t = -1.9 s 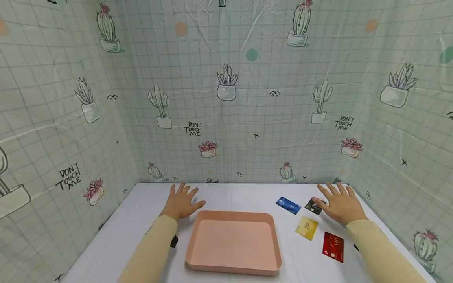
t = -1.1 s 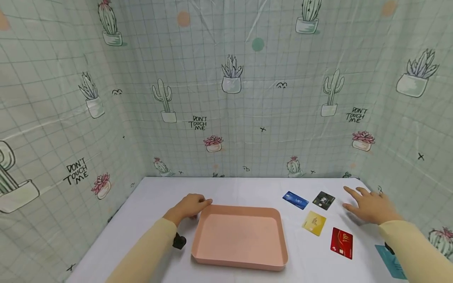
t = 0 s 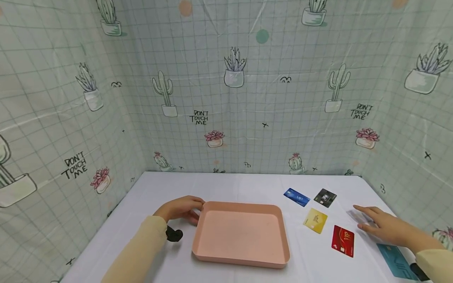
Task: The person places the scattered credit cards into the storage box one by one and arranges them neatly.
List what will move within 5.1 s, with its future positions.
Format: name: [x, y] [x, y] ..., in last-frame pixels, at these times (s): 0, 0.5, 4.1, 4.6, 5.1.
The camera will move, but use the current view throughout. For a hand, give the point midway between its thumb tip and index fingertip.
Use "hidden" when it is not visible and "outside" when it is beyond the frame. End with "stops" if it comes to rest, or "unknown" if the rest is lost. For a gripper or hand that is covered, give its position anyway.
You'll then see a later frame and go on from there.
teal VIP card: [397, 262] [397, 262] hidden hidden [380, 256]
right hand: [354, 215] [363, 229] unknown

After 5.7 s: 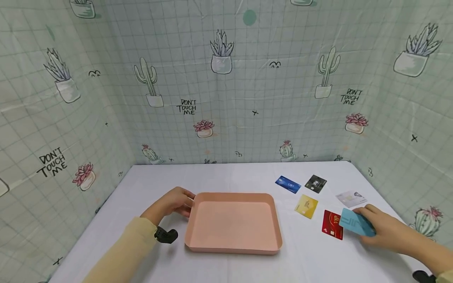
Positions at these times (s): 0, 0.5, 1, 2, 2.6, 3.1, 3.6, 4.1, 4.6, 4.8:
teal VIP card: [357, 223] [341, 209] [329, 202] [307, 200] [295, 203] [288, 204] [281, 208] [277, 211] [269, 211] [266, 211]
right hand: [354, 224] [339, 208] [327, 201] [305, 199] [295, 202] [288, 203] [281, 208] [277, 211] [270, 211] [266, 211]

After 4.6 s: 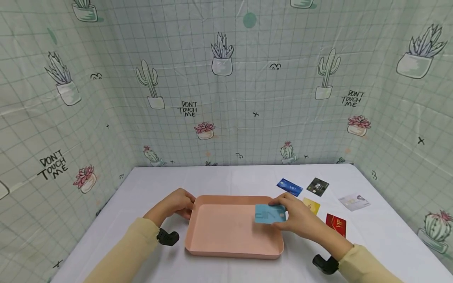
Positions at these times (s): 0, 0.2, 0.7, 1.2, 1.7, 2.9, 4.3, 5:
teal VIP card: [270, 214] [267, 214] [255, 216] [243, 220] [234, 222] [219, 230] [206, 242] [206, 242]
right hand: [271, 214] [267, 214] [256, 215] [245, 220] [237, 221] [222, 230] [209, 241] [207, 242]

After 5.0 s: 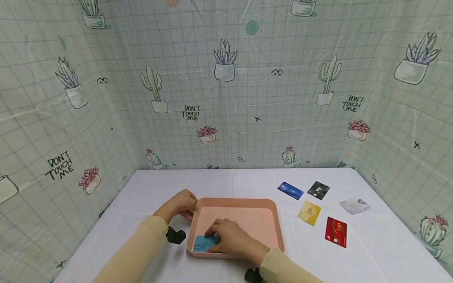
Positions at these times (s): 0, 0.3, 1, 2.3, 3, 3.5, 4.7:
right hand: [208, 243] [208, 244] [210, 241] [240, 223] [263, 210] [286, 204] [323, 209]

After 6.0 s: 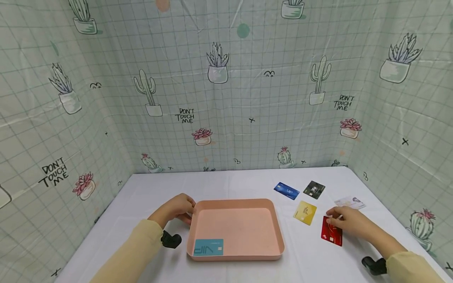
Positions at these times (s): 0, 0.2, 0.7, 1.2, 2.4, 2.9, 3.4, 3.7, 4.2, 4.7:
red VIP card: [332, 230] [332, 230] [333, 232] [334, 235] [328, 227] [325, 223] [315, 217] [308, 213] [294, 213] [277, 210]
right hand: [326, 217] [326, 221] [326, 224] [328, 224] [332, 215] [333, 211] [326, 208] [320, 206] [309, 206] [291, 205]

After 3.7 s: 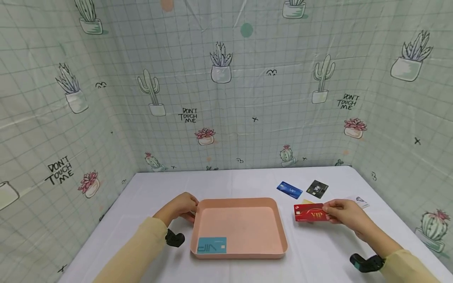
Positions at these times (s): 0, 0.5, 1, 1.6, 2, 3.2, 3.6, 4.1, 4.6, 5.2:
red VIP card: [312, 212] [300, 213] [282, 209] [264, 216] [251, 216] [223, 229] [218, 230] [211, 231] stops
right hand: [324, 206] [313, 206] [295, 205] [277, 210] [265, 210] [236, 220] [232, 223] [227, 223] stops

